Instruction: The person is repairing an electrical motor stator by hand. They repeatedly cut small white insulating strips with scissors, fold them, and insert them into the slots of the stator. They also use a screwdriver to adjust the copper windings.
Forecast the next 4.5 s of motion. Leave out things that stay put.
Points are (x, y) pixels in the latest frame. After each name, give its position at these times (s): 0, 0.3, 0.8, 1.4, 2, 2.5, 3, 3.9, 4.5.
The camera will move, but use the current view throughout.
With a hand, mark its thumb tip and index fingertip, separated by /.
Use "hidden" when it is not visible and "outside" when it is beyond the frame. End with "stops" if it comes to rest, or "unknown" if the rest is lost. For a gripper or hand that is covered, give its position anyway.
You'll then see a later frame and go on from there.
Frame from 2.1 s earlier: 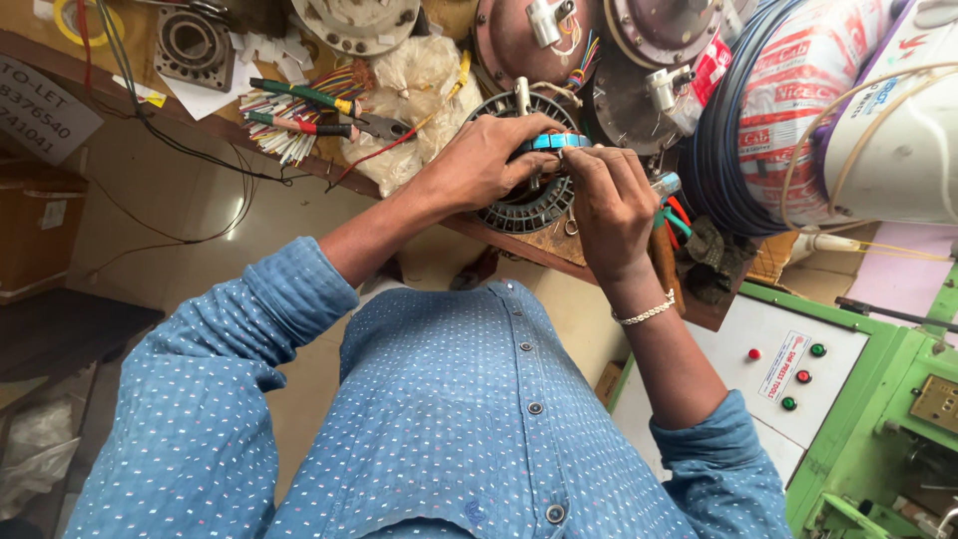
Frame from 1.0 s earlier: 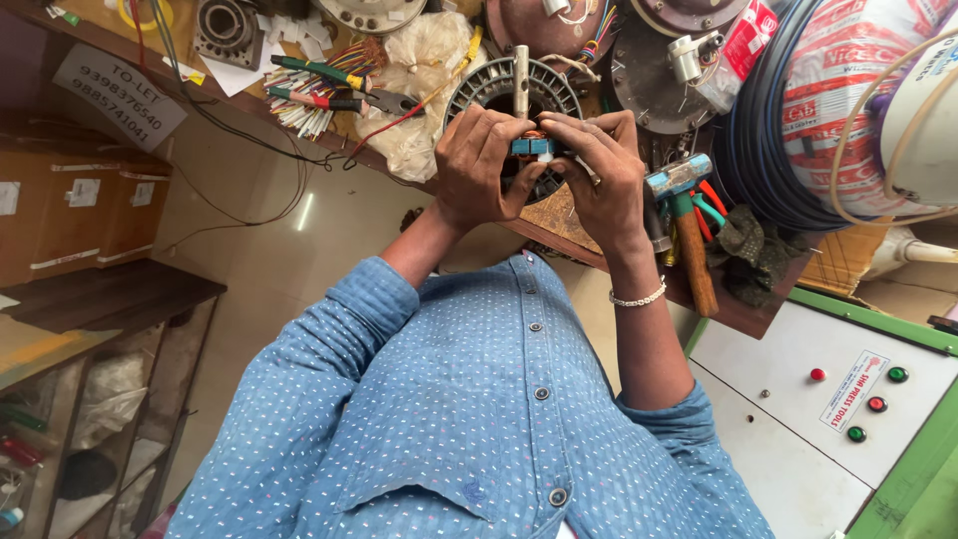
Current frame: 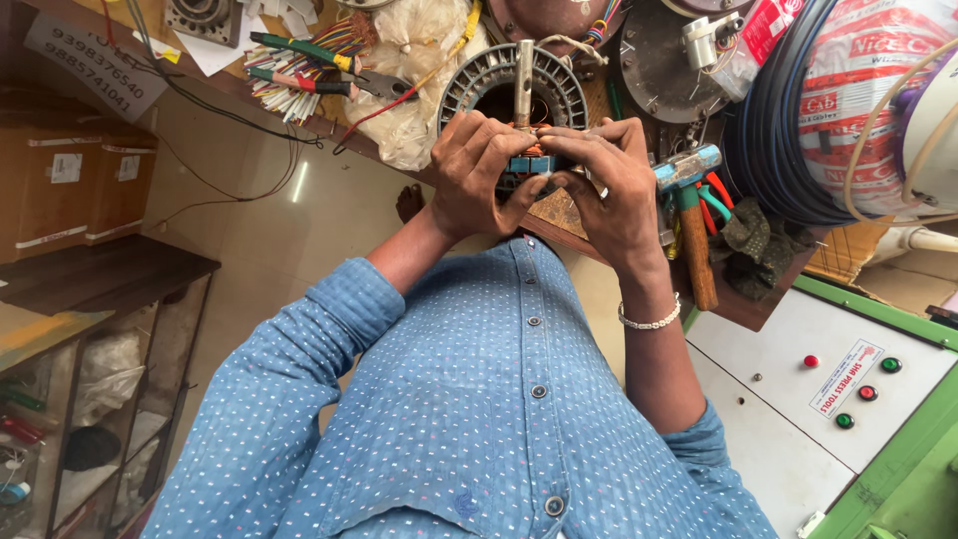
blue-rimmed motor stator with copper windings and shaft: (528, 163) (529, 162) (534, 161) (539, 149) (545, 155) (554, 165) (554, 134) (566, 131) (628, 178)
left hand: (549, 175)/(528, 139) (548, 174)/(527, 142) (551, 177)/(536, 138) (546, 194)/(541, 159) (530, 177)/(541, 157) (546, 175)/(563, 160) (554, 150)/(561, 104) (556, 147)/(571, 99) (615, 219)/(664, 144)
right hand: (546, 177)/(547, 141) (548, 177)/(547, 140) (546, 182)/(555, 137) (545, 200)/(567, 151) (550, 195)/(570, 153) (554, 194)/(573, 156) (561, 150)/(581, 105) (618, 156)/(635, 125) (629, 223)/(615, 216)

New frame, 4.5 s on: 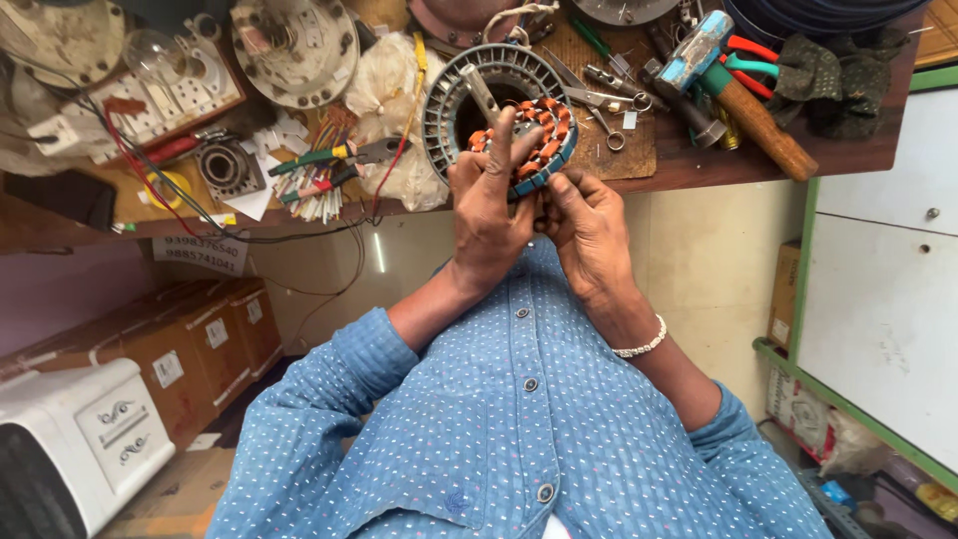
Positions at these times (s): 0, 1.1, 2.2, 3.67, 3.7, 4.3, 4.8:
blue-rimmed motor stator with copper windings and shaft: (524, 144) (551, 132) (516, 105) (404, 130) (407, 130) (413, 130) (414, 133)
small white insulating strip: hidden hidden (652, 180) (439, 113) (437, 109) (431, 120) (426, 121)
left hand: (535, 185)/(506, 108) (554, 172)/(563, 124) (520, 134)/(526, 89) (420, 152)/(357, 80) (421, 153)/(360, 81) (436, 140)/(409, 100) (430, 139)/(410, 104)
right hand: (560, 178)/(548, 177) (596, 171)/(577, 159) (667, 189)/(656, 181) (443, 105)/(445, 100) (442, 104)/(445, 98) (442, 109)/(440, 112) (434, 118)/(431, 108)

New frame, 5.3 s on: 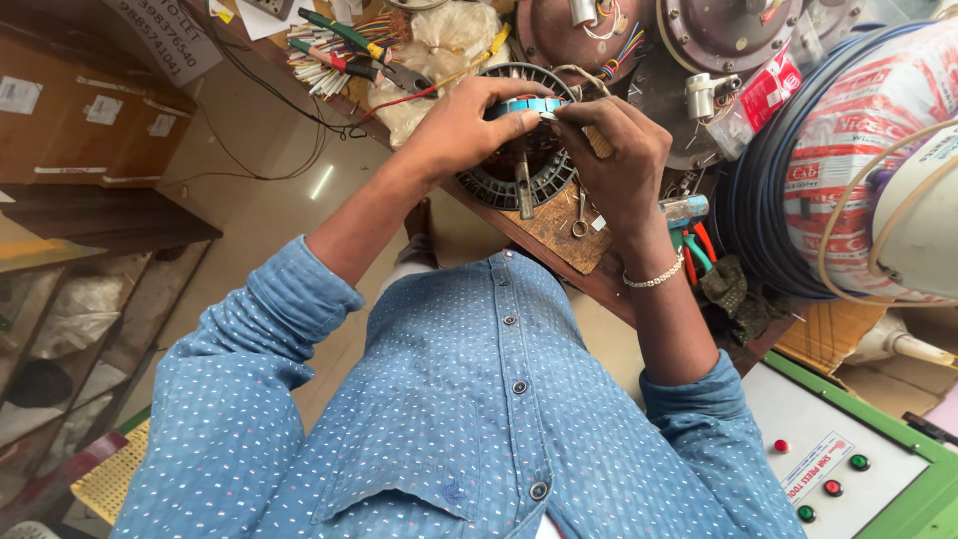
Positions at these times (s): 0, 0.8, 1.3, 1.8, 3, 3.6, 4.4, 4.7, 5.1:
blue-rimmed motor stator with copper windings and shaft: (525, 114) (535, 120) (525, 124) (536, 132) (532, 116) (530, 115) (523, 120) stops
small white insulating strip: (548, 115) (542, 122) (539, 125) (563, 129) (565, 127) (550, 124) (549, 123) (532, 121) (537, 124)
left hand: (534, 121)/(547, 93) (531, 135)/(550, 103) (529, 142)/(542, 95) (539, 144)/(543, 115) (533, 144)/(555, 89) (535, 142)/(553, 79) (539, 141)/(550, 101) (533, 137)/(547, 97) (531, 131)/(552, 98)
right hand: (553, 120)/(565, 111) (553, 136)/(553, 125) (548, 132)/(554, 123) (570, 139)/(572, 130) (573, 127)/(578, 125) (563, 127)/(563, 119) (558, 126)/(562, 115) (542, 127)/(544, 120) (546, 128)/(549, 117)

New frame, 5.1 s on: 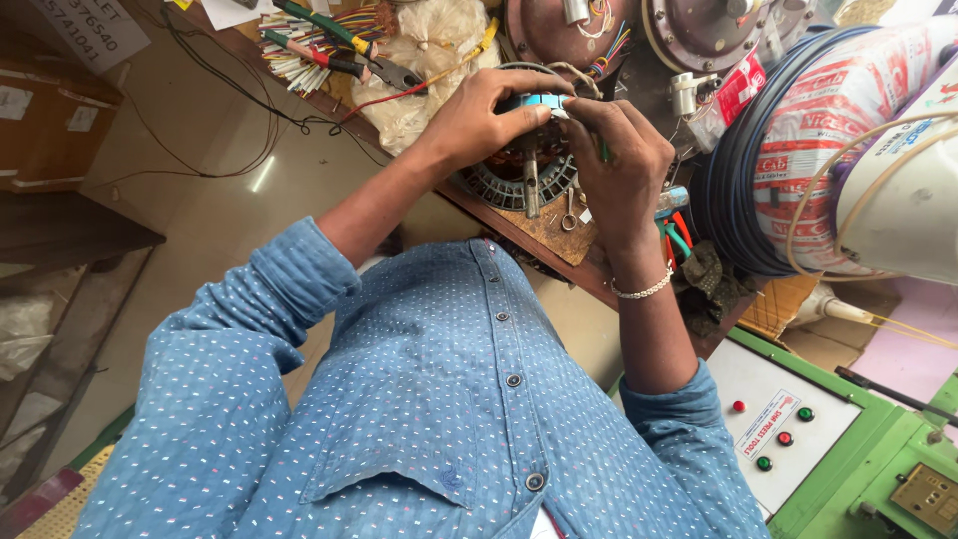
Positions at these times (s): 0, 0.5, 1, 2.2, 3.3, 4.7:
blue-rimmed motor stator with copper windings and shaft: (534, 111) (542, 118) (548, 119) (553, 130) (550, 120) (548, 120)
small white insulating strip: (558, 112) (555, 124) (561, 123) (612, 150) (579, 131) (561, 123)
left hand: (546, 119)/(565, 86) (545, 132)/(560, 101) (549, 149)/(569, 93) (553, 145)/(569, 114) (553, 148)/(577, 100) (551, 139)/(571, 101)
right hand: (566, 116)/(572, 105) (563, 132)/(570, 124) (566, 133)/(572, 128) (619, 153)/(626, 148) (590, 134)/(594, 132) (570, 133)/(576, 126)

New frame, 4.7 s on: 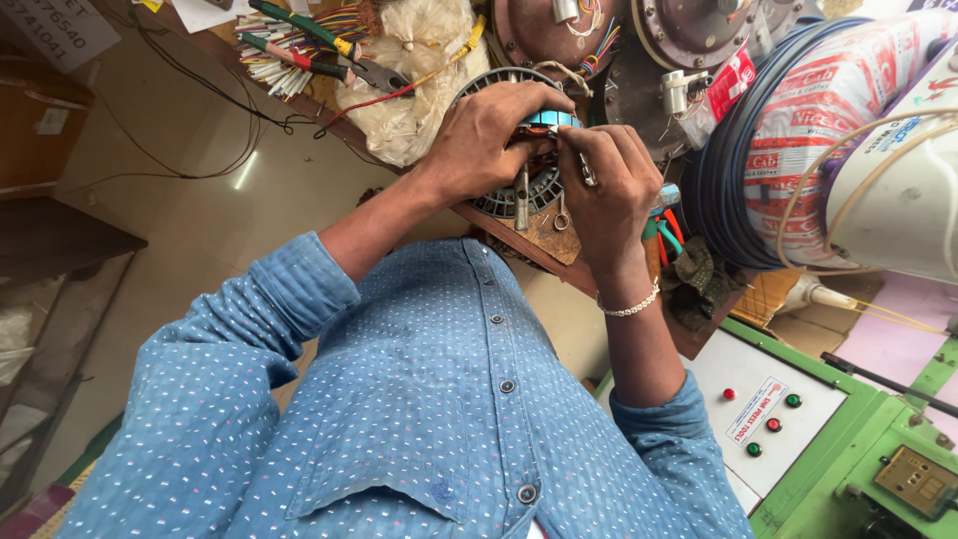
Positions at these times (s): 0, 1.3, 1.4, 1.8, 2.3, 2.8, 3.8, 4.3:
blue-rimmed motor stator with copper windings and shaft: (540, 124) (542, 134) (545, 136) (551, 142) (555, 145) (551, 143) (546, 123) (541, 120)
small white insulating strip: (554, 129) (557, 139) (561, 142) (572, 148) (576, 148) (573, 147) (577, 132) (571, 124)
left hand: (543, 143)/(563, 105) (541, 158)/(556, 112) (543, 154)/(555, 118) (551, 162)/(543, 134) (551, 162)/(544, 135) (540, 146)/(542, 130) (543, 146)/(567, 100) (550, 143)/(569, 105)
right hand: (563, 138)/(569, 132) (565, 153)/(565, 143) (569, 150)/(567, 143) (579, 163)/(580, 153) (581, 156)/(588, 153) (577, 166)/(581, 154) (586, 139)/(592, 132) (577, 132)/(584, 122)

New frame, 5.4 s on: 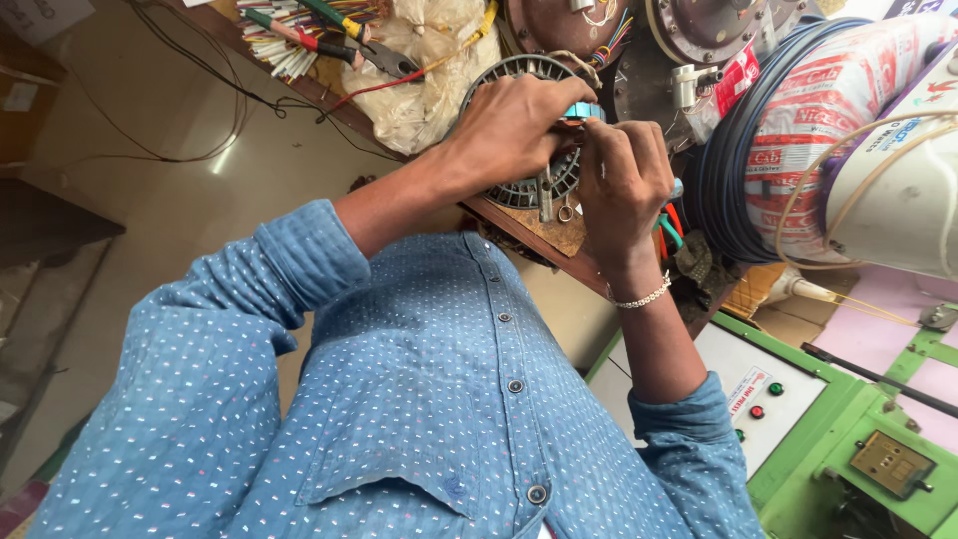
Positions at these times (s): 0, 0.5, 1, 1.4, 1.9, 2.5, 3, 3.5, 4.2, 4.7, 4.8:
small white insulating strip: (582, 121) (595, 131) (596, 142) (595, 138) (623, 116) (631, 32) (638, 70) (614, 122) (601, 125) (594, 124) (593, 121)
left hand: (573, 129)/(586, 96) (565, 140)/(575, 122) (566, 141)/(569, 126) (561, 140)/(570, 122) (585, 146)/(608, 91) (573, 143)/(590, 115) (573, 140)/(595, 108) (572, 138)/(597, 102) (577, 135)/(594, 101) (582, 128)/(591, 96) (582, 126)/(591, 96)
right hand: (589, 132)/(594, 123) (598, 142)/(604, 136) (601, 151)/(605, 146) (596, 148)/(603, 146) (629, 119)/(642, 115) (643, 38)/(640, 34) (655, 42)/(653, 38) (610, 130)/(627, 127) (603, 129)/(616, 129) (599, 126)/(609, 129) (599, 127)/(607, 127)

